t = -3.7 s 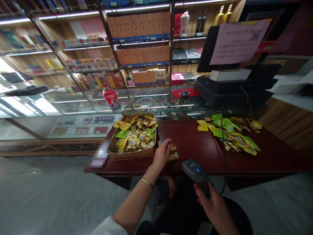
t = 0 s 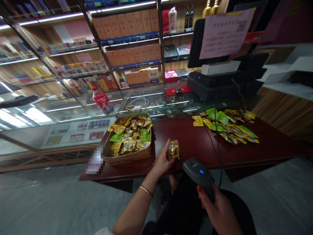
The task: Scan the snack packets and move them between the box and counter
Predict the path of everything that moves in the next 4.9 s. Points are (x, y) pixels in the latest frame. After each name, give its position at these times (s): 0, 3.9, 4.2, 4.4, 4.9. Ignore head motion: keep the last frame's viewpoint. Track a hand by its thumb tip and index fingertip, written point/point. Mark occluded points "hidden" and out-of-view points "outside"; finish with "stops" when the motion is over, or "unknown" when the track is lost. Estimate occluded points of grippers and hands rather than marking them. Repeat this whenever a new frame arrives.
black handheld barcode scanner: (200, 174) hidden hidden (200, 177) (197, 168)
green snack packet: (145, 135) (145, 135) (150, 132) (168, 146) (173, 151)
left hand: (174, 158)/(169, 139) (140, 137)/(137, 132) (151, 136)/(143, 123) (170, 147)/(172, 138) (173, 150)/(171, 140)

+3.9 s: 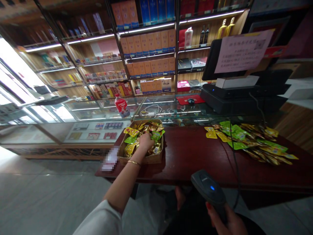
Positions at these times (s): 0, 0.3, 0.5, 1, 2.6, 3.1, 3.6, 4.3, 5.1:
black handheld barcode scanner: hidden hidden (214, 190) (211, 181) hidden hidden (213, 191) (213, 191) (207, 182)
green snack packet: (156, 136) (164, 137) (180, 153) (185, 160) (244, 153) stops
gold snack packet: hidden hidden hidden hidden hidden hidden (171, 140) (179, 153) (178, 155)
left hand: (152, 141)/(150, 136) (165, 142)/(158, 129) (183, 155)/(184, 146) (185, 158)/(184, 148) (211, 146)/(215, 140) (157, 133)/(159, 128) (168, 138)/(169, 138) (176, 158)/(184, 154) (179, 157)/(180, 149)

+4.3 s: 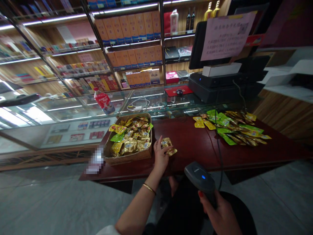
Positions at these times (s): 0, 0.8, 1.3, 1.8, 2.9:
black handheld barcode scanner: (201, 179) (196, 172) (191, 168) (184, 162) (187, 159)
left hand: (166, 151)/(173, 147) (168, 150)/(169, 142) (171, 152)/(166, 138) (173, 153)/(170, 139) (174, 154)/(173, 141)
right hand: (200, 193)/(199, 193) (195, 184)/(194, 183) (191, 178)/(190, 179) (184, 171)/(184, 169) (185, 168)/(185, 171)

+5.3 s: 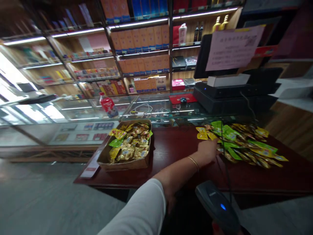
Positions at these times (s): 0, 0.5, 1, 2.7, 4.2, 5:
black handheld barcode scanner: hidden hidden hidden hidden (187, 174) (206, 191)
gold snack packet: hidden hidden (167, 155) (163, 160) (169, 163) hidden
left hand: (214, 150)/(216, 141) (139, 134)/(141, 127) (155, 161)/(162, 156) (164, 163)/(164, 157) (169, 166)/(168, 159) (215, 150)/(214, 152)

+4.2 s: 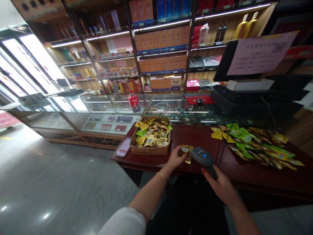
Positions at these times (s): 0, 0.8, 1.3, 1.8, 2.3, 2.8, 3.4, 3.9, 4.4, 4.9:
black handheld barcode scanner: (204, 159) (220, 173) (221, 165) (211, 168) (210, 169) (202, 174) (206, 175) (223, 182) (217, 181) (208, 180)
green snack packet: (141, 133) (141, 133) (142, 132) (144, 131) (182, 147) (180, 152) (193, 151) (227, 145) stops
yellow snack packet: (140, 140) (140, 140) (140, 140) (140, 140) (140, 140) (140, 140) (140, 140) (140, 140) (140, 140) (141, 133)
left hand: (186, 154)/(185, 149) (229, 148)/(228, 150) (147, 129)/(145, 127) (144, 134)/(142, 127) (179, 151)/(180, 148) (177, 154)/(178, 151) (188, 153)/(191, 147) (229, 152)/(227, 145) (158, 129)/(158, 125) (141, 133)/(142, 132)
right hand: (202, 169)/(201, 167) (217, 183)/(216, 188) (217, 177)/(215, 180) (208, 180)/(208, 184) (208, 180)/(206, 178) (205, 183)/(204, 177) (207, 184)/(205, 177) (220, 190)/(218, 184) (215, 192)/(214, 187) (207, 191)/(206, 184)

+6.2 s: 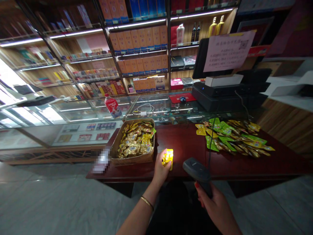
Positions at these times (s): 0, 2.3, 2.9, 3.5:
black handheld barcode scanner: (198, 172) hidden (201, 180) (200, 179)
yellow snack packet: (168, 158) (211, 148) stops
gold snack packet: hidden (135, 130) (172, 153) (175, 153)
left hand: (169, 162)/(167, 150) (139, 133)/(137, 132) (174, 160)/(172, 152) (176, 159)/(176, 153)

